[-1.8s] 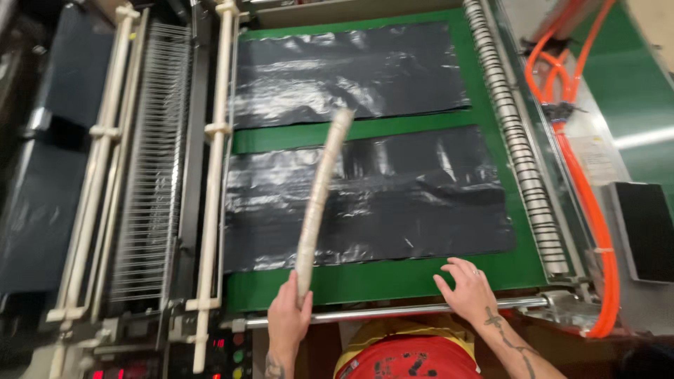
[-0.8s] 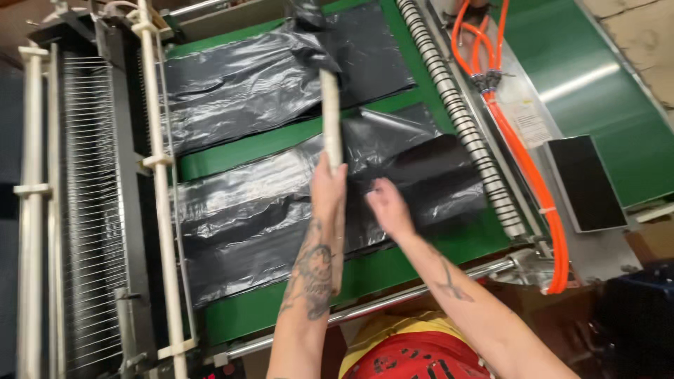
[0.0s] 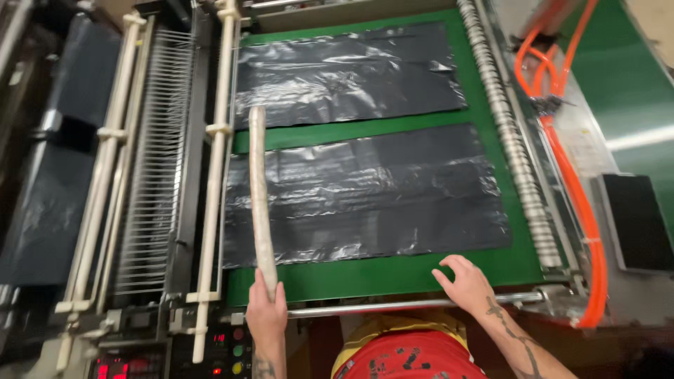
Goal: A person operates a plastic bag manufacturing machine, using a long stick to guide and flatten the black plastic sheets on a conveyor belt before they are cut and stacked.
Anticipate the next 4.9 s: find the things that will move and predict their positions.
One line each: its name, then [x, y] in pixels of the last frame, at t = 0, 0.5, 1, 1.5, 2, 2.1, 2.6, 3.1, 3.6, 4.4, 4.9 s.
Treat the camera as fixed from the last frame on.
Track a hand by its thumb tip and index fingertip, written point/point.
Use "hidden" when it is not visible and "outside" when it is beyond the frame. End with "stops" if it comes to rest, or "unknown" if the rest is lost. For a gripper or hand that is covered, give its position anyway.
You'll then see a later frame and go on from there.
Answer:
long white wrapped stick: [260, 211] [242, 167] [413, 160] [301, 213] [223, 178] [232, 164] [282, 181] [286, 183] [280, 177] [276, 165] [418, 183]
left hand: [281, 285]/[258, 271] [264, 204]/[242, 193] [411, 174]/[403, 156] [300, 291]/[284, 270] [248, 233]/[224, 219] [254, 216]/[230, 202] [288, 243]/[270, 224] [292, 243]/[276, 225] [288, 246]/[271, 229] [290, 201]/[271, 187] [395, 226]/[393, 201]
right hand: [437, 272]/[443, 265] [327, 279]/[322, 258] [453, 217]/[465, 211] [436, 278]/[442, 267] [333, 275]/[328, 264] [329, 276]/[323, 263] [406, 255]/[424, 222] [403, 255]/[418, 227] [408, 254]/[422, 228] [340, 281]/[331, 261] [437, 268]/[449, 252]

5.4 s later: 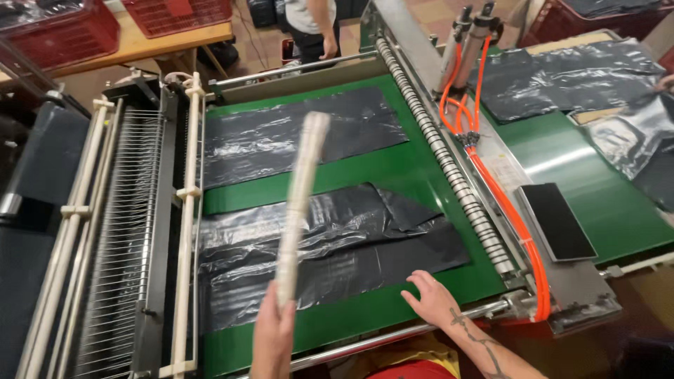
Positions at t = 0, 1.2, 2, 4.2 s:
long white wrapped stick: [294, 226] [255, 201] [322, 203] [183, 214]
left hand: [291, 302]/[274, 282] [268, 226]/[252, 217] [322, 234]/[308, 219] [222, 278]/[193, 272]
right hand: [404, 293]/[408, 281] [311, 323]/[299, 296] [405, 249]/[415, 230] [311, 326]/[303, 307]

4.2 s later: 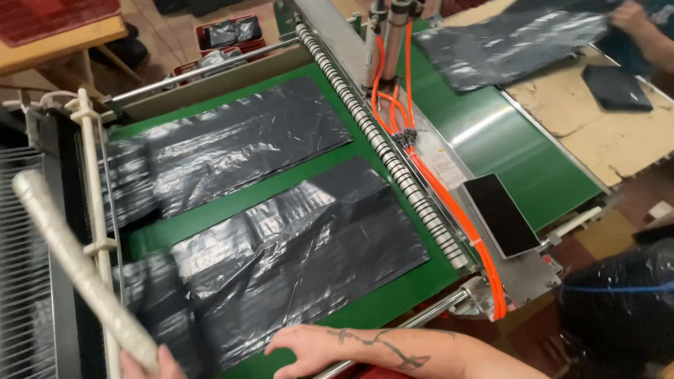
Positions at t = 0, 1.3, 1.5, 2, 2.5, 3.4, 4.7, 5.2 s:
long white wrapped stick: [93, 286] [160, 306] [113, 313] [264, 199] [300, 224] [174, 255] [166, 336] [269, 217]
left hand: [163, 346]/[123, 352] [205, 368]/[170, 362] [179, 364]/[139, 367] [285, 222]/[264, 213] [306, 261]/[290, 244] [206, 284]/[175, 280] outside [283, 233]/[265, 223]
right hand: [277, 377]/[266, 352] [322, 320]/[317, 309] [297, 352]/[289, 343] [300, 264]/[305, 241] [388, 275]/[393, 252] [280, 350]/[268, 330] [363, 315]/[370, 289] [300, 288]/[303, 263]

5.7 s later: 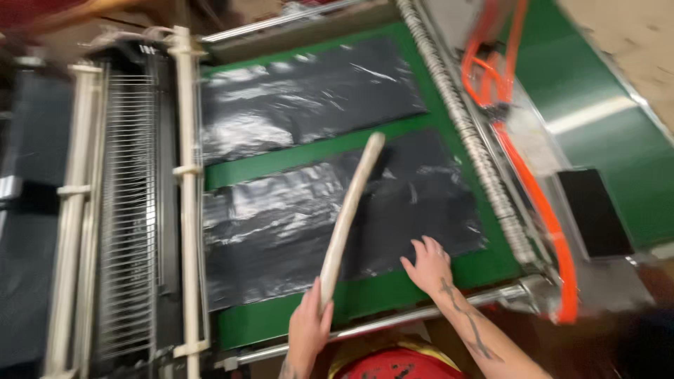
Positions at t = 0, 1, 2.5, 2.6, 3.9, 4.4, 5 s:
long white wrapped stick: [339, 237] [281, 184] [228, 208] [272, 190] [184, 240] [360, 164] [292, 247]
left hand: [330, 305]/[318, 279] [298, 217]/[283, 209] [255, 244]/[235, 238] [288, 215]/[270, 205] [222, 286]/[187, 279] [367, 198]/[356, 180] [303, 316]/[283, 296]
right hand: [403, 258]/[414, 242] [333, 286]/[329, 255] [331, 303]/[319, 277] [327, 265]/[327, 238] [338, 310]/[328, 290] [390, 195]/[397, 186] [420, 300]/[424, 286]

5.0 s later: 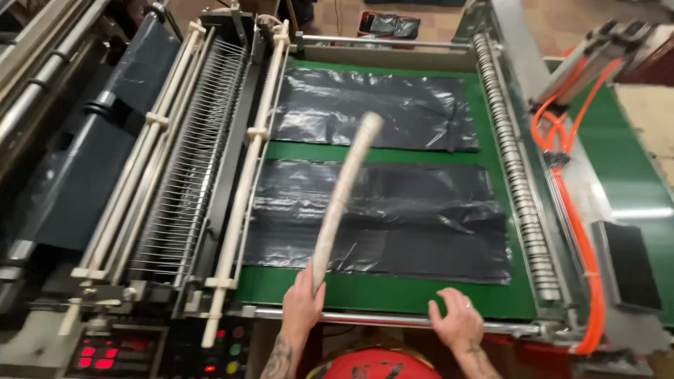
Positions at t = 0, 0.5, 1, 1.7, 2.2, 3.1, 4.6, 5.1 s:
long white wrapped stick: [332, 221] [262, 190] [274, 192] [266, 205] [273, 212] [341, 167] [307, 233] [275, 183]
left hand: [324, 285]/[311, 262] [280, 251]/[258, 236] [288, 272]/[266, 254] [283, 290]/[262, 275] [289, 292]/[269, 274] [346, 198]/[331, 182] [314, 298]/[293, 280] [292, 228]/[266, 215]
right hand: [433, 304]/[439, 294] [431, 304]/[438, 300] [429, 305]/[435, 303] [424, 305]/[431, 303] [427, 303]/[435, 304] [375, 260]/[378, 233] [401, 288]/[406, 265] [383, 304]/[373, 275]

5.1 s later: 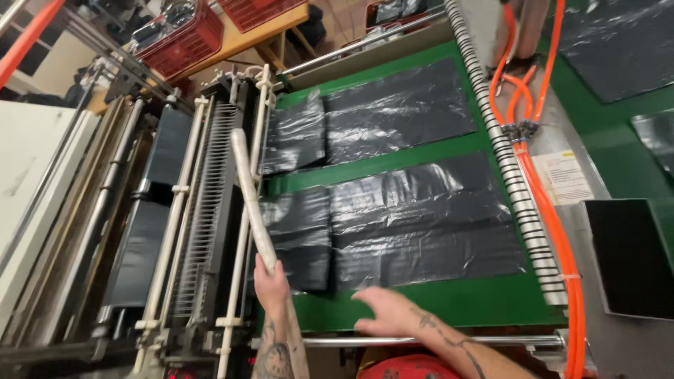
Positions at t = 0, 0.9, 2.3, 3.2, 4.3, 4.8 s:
long white wrapped stick: [257, 226] [343, 251] [380, 217] [255, 214] [302, 215] [257, 195]
left hand: [278, 263]/[257, 255] [329, 318]/[322, 295] [363, 275]/[355, 252] [268, 248]/[254, 239] [315, 263]/[299, 248] [272, 222]/[257, 212]
right hand: [358, 326]/[353, 296] [426, 284]/[435, 268] [418, 283]/[428, 263] [341, 302]/[341, 289] [407, 261]/[411, 250] [332, 275]/[332, 263]

